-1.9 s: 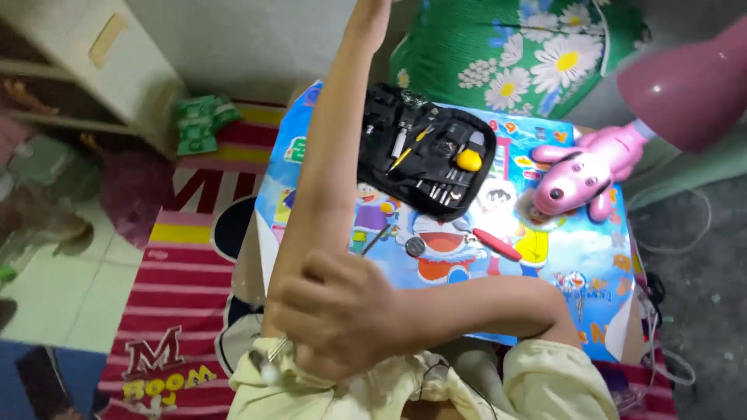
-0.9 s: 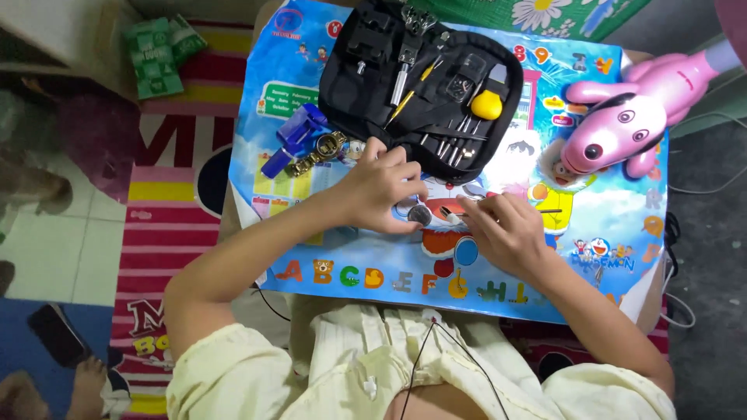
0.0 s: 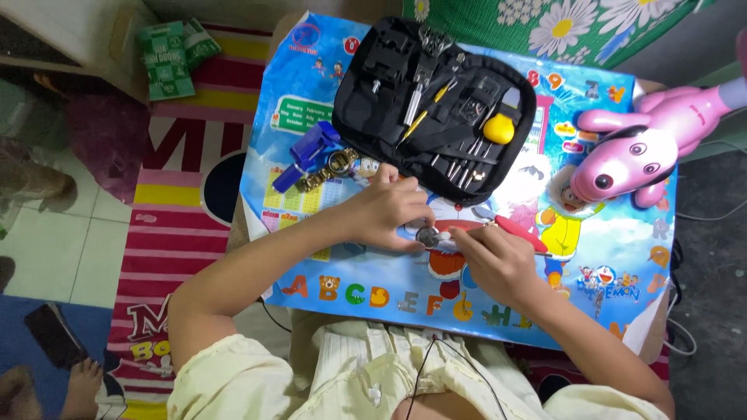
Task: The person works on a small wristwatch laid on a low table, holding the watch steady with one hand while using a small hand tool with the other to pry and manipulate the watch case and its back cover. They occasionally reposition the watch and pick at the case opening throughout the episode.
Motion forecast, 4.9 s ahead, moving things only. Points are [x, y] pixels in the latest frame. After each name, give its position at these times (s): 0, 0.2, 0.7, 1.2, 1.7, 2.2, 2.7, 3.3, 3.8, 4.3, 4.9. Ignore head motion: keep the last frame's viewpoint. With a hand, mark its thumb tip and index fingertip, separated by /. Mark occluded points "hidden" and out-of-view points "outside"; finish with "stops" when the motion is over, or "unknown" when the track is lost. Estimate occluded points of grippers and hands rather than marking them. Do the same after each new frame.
metal tweezers with white cotton tip: [449, 237] [453, 243] outside outside outside [443, 240] [437, 231] [437, 234] [437, 238] [439, 234] [437, 242]
right hand: [465, 233]/[452, 229] [467, 238]/[450, 234] outside unknown

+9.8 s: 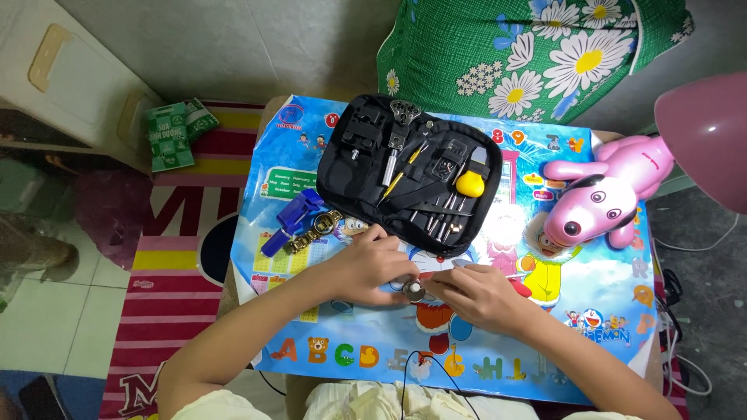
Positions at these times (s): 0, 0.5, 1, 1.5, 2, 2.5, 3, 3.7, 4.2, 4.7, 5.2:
metal tweezers with white cotton tip: [420, 286] [429, 302] [428, 294] [421, 288] [420, 281] [420, 283] [417, 282] [419, 282] [418, 286] [421, 290] [420, 292]
right hand: [437, 284]/[429, 286] [434, 302]/[426, 301] [442, 290]/[433, 295] [435, 284]/[427, 291] [437, 281]/[427, 288] [435, 281]/[426, 284] [432, 286]/[423, 286] stops

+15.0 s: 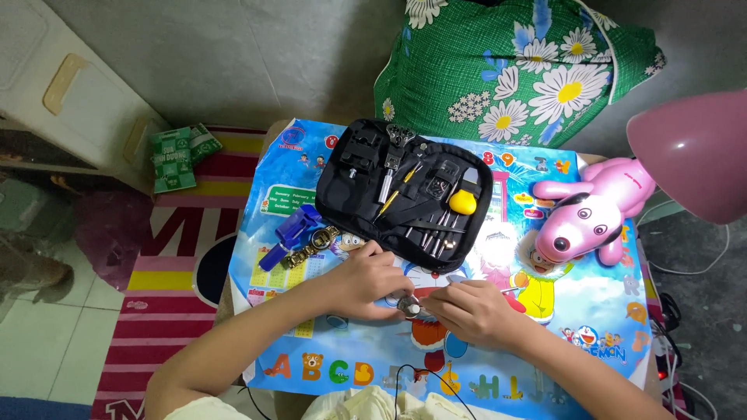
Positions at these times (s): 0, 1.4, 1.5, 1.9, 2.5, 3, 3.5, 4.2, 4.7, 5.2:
metal tweezers with white cotton tip: [420, 308] [413, 320] [411, 324] [413, 315] stops
right hand: [433, 309]/[425, 303] [426, 316]/[421, 316] [425, 320]/[419, 320] [425, 316]/[419, 315] stops

